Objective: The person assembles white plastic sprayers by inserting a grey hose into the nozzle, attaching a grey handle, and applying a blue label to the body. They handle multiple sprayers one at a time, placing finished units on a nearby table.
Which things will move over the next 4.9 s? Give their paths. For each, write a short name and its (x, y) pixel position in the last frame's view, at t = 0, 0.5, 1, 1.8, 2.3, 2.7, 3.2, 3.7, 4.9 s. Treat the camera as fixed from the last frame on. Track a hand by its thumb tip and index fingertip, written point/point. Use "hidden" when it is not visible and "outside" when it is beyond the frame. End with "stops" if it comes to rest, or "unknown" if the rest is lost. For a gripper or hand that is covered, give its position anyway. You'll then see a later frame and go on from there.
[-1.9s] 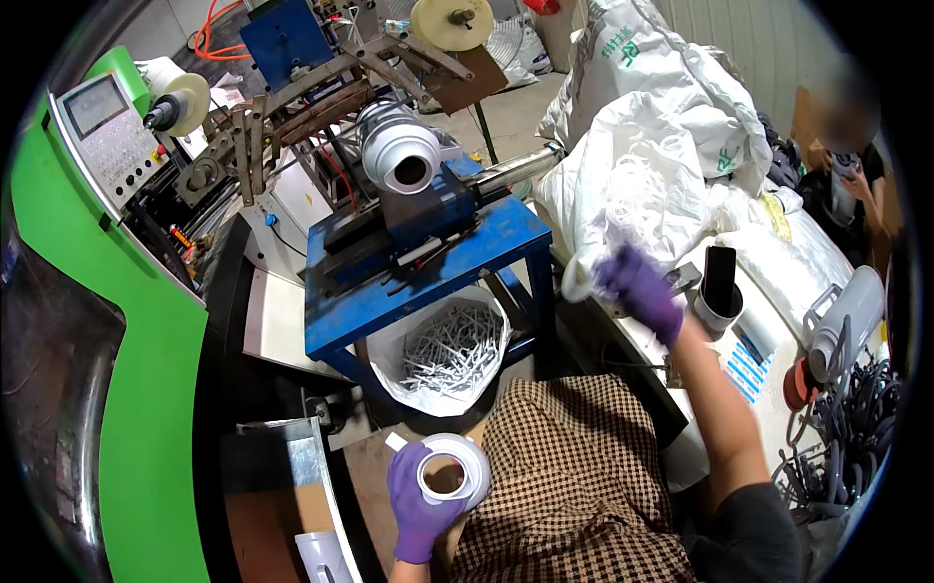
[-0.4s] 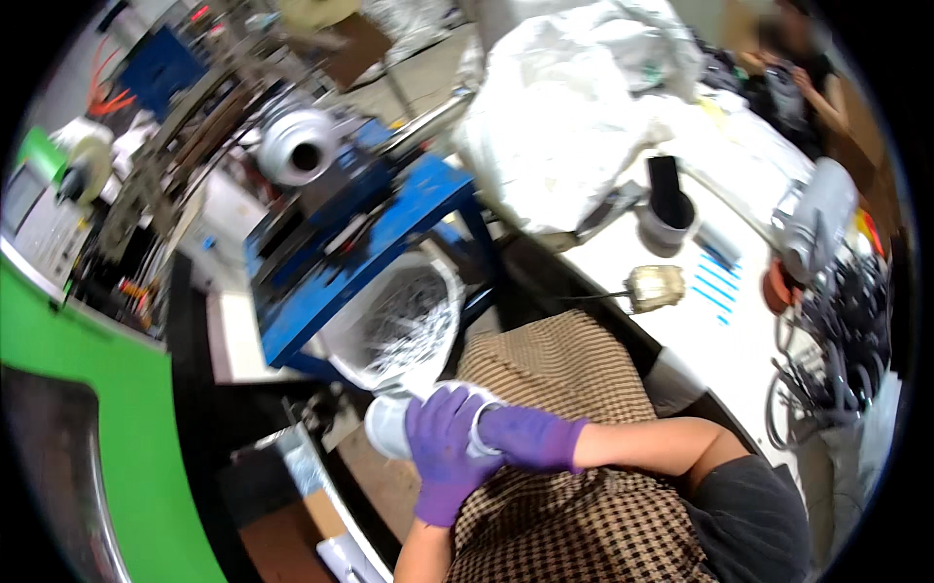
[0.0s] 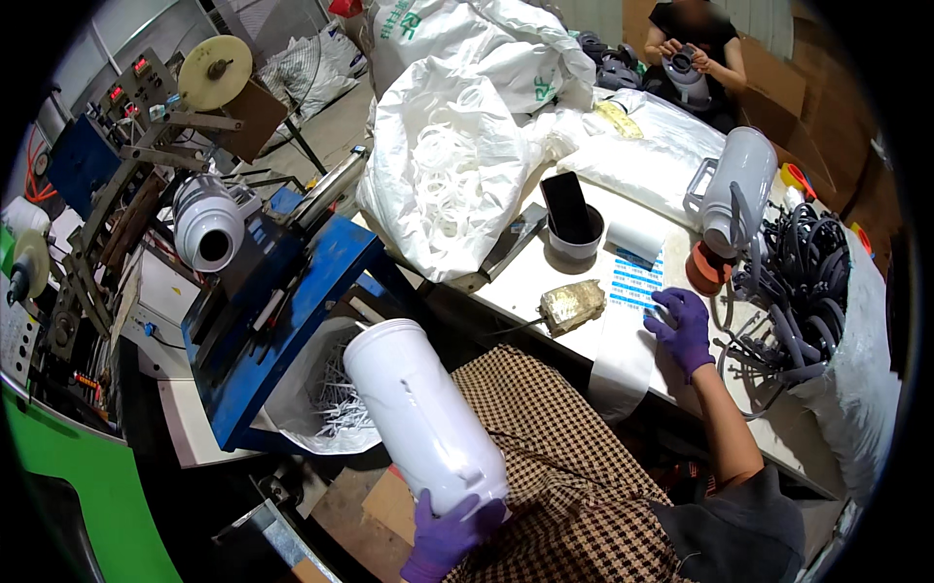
white plastic jug body: (426, 415) (429, 420) (416, 429) (265, 458) (207, 433) (211, 239) (200, 232) stops
white plastic jug body: (209, 223) (209, 223) (209, 223) (209, 223) (243, 273) (478, 422) (446, 440) (474, 451) (444, 444)
small blue label: hidden hidden (389, 362) (239, 380) (158, 385) hidden hidden hidden hidden
left hand: (485, 524)/(491, 511) (480, 520)/(503, 502) (485, 519)/(497, 503) (333, 548)/(308, 548) (256, 526)/(238, 524) (262, 299)/(261, 283) (326, 248)/(315, 190) (401, 481)/(399, 438) (301, 356)/(362, 323)
right hand: (652, 322)/(658, 298) (576, 329)/(575, 323) (394, 364)/(395, 338) (252, 282)/(231, 244) (293, 325)/(295, 308) (524, 365)/(526, 327) (440, 406)/(421, 361) (518, 285)/(512, 260) (493, 230)/(476, 229)

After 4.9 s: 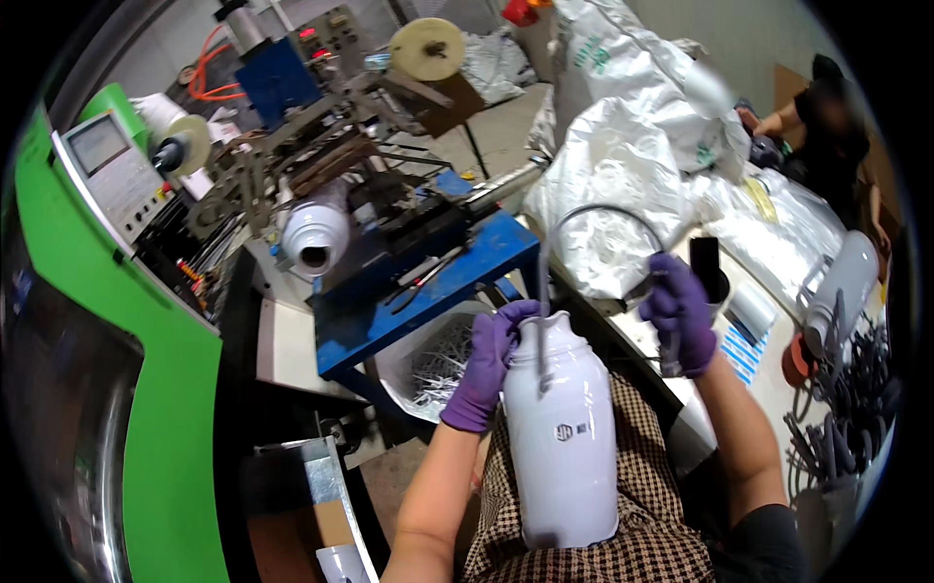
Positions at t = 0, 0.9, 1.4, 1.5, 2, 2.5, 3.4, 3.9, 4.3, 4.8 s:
white plastic jug body: (562, 430) (496, 461) (484, 467) (483, 463) (519, 450) (587, 441) (605, 417) hidden hidden hidden
white plastic jug body: (341, 566) (341, 566) (341, 566) (341, 566) (341, 566) hidden hidden outside (356, 582) (378, 486)
grey curved handle: (601, 208) (477, 253) (536, 426) (637, 535) (496, 244) (545, 252) (584, 226) hidden hidden hidden
left hand: (478, 311)/(535, 305) (474, 377)/(479, 373) (502, 436)/(501, 410) (528, 496)/(536, 482) (430, 326)/(474, 344) (439, 322)/(490, 330) (492, 356)/(507, 345) outside outside (368, 497)/(357, 483)
right hand: (664, 268)/(649, 262) (550, 309)/(509, 322) (546, 357)/(491, 318) (557, 363)/(480, 323) (565, 308)/(522, 286) (556, 327)/(534, 335) (615, 323)/(590, 311) unknown

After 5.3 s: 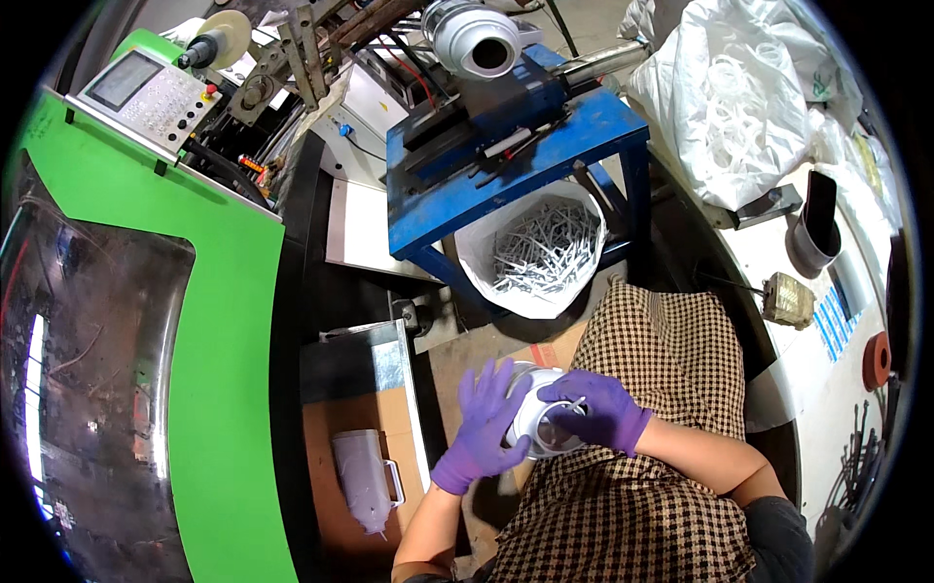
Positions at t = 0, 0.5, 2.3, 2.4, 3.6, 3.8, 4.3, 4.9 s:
white plastic jug body: (540, 411) (533, 385) (617, 321) (619, 321) (559, 329) (536, 359) (542, 364) (530, 349)
left hand: (532, 437)/(529, 383) (567, 406)/(535, 371) (593, 423)/(625, 426) (591, 419)/(624, 422) (576, 428)/(540, 382) (569, 410)/(537, 375) (575, 389)/(543, 358) (596, 376)/(583, 332)
right hand: (553, 425)/(545, 394) (572, 444)/(550, 412) (814, 322)/(821, 316) (814, 322)/(821, 317) (717, 165)/(717, 149) (726, 133)/(705, 109) (680, 246)/(692, 239) (587, 387)/(583, 380)

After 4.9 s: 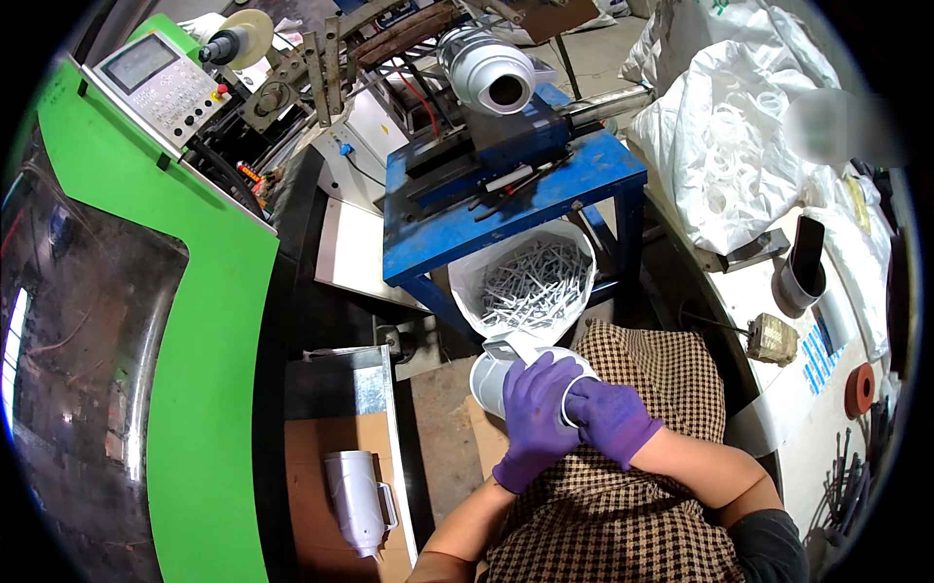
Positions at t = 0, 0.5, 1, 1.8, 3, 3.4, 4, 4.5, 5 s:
white plastic jug body: (487, 71) (487, 71) (521, 123) (662, 386) (607, 365) (631, 377) (645, 387) (651, 397) (636, 408)
white plastic jug body: (525, 382) (475, 339) (414, 304) (487, 63) (490, 73) stops
grey curved handle: hidden hidden hidden hidden hidden hidden hidden (660, 170) (644, 157)
left hand: (586, 410)/(577, 368) (468, 401)/(397, 374) (381, 406)/(402, 383) (489, 71)/(482, 97) (575, 242)/(586, 244) (626, 249)/(632, 243) (609, 254)/(635, 254) (590, 259)/(620, 248) (588, 238)/(584, 275)
right hand: (577, 420)/(573, 414) (586, 385)/(550, 364) (571, 201)/(578, 179) (696, 365)/(709, 331) unknown

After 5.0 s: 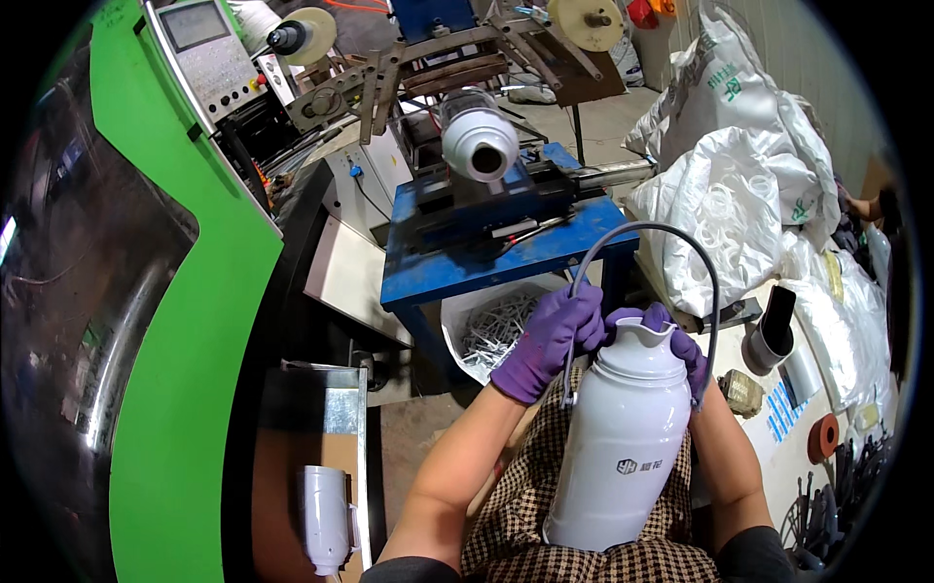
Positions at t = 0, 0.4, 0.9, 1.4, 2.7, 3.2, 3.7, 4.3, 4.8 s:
white plastic jug body: (620, 437) (622, 437) (623, 431) (705, 433) (693, 435) hidden hidden hidden hidden
white plastic jug body: (325, 517) (325, 517) (325, 517) (325, 517) (325, 517) (334, 513) (326, 444) (457, 408) (541, 431)
grey curved handle: (649, 226) (730, 465) (620, 227) (652, 242) hidden hidden hidden hidden hidden
left hand: (593, 288)/(585, 319) (635, 417)/(622, 409) (545, 268)/(604, 302) (560, 281)/(612, 304) (547, 388)/(563, 383) (324, 559)/(336, 547) (294, 500)/(303, 493) (399, 450)/(337, 387) (564, 465)/(551, 424)
right hand: (680, 340)/(650, 333) (673, 331)/(630, 326) (684, 301)/(657, 283) (688, 324)/(671, 330) (752, 344)/(742, 325) unknown

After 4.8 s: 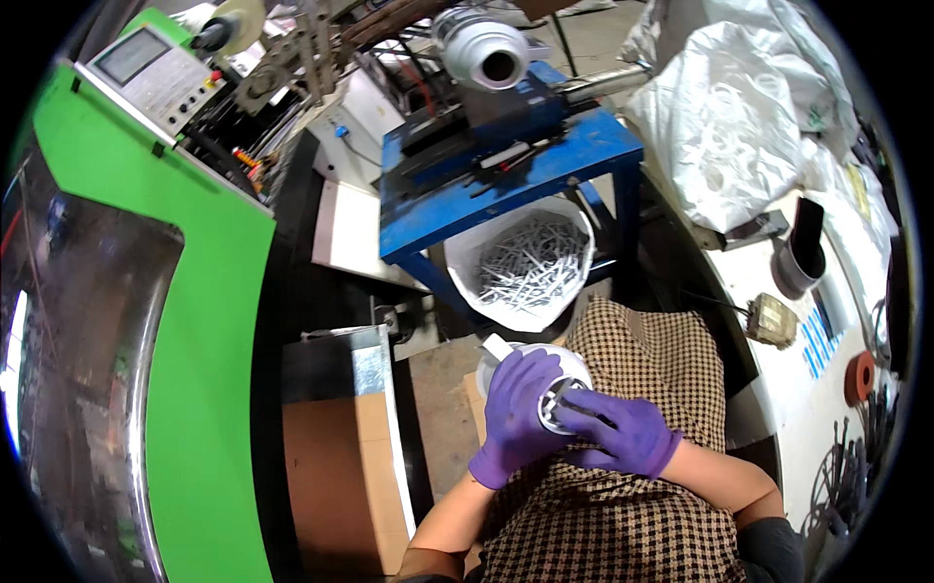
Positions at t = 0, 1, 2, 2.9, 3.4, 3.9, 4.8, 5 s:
white plastic jug body: (537, 385) (589, 271) (627, 331) (565, 325) (528, 371) (535, 368) (548, 355) (544, 354)
white sealing ring: hidden hidden hidden hidden hidden (595, 373) (568, 373) hidden
left hand: (581, 411)/(560, 368) (555, 301)/(529, 257) (595, 427)/(625, 442) (556, 429)/(551, 406) (541, 416)/(506, 377) (556, 386)/(521, 344) (583, 390)/(570, 335) (593, 392)/(594, 340)
right hand: (582, 450)/(566, 416) (623, 401)/(627, 349) (716, 291)/(711, 292) (704, 177)/(710, 170) (715, 162)/(728, 169) (601, 366)/(598, 355) (582, 394)/(569, 382) (592, 396)/(581, 385)

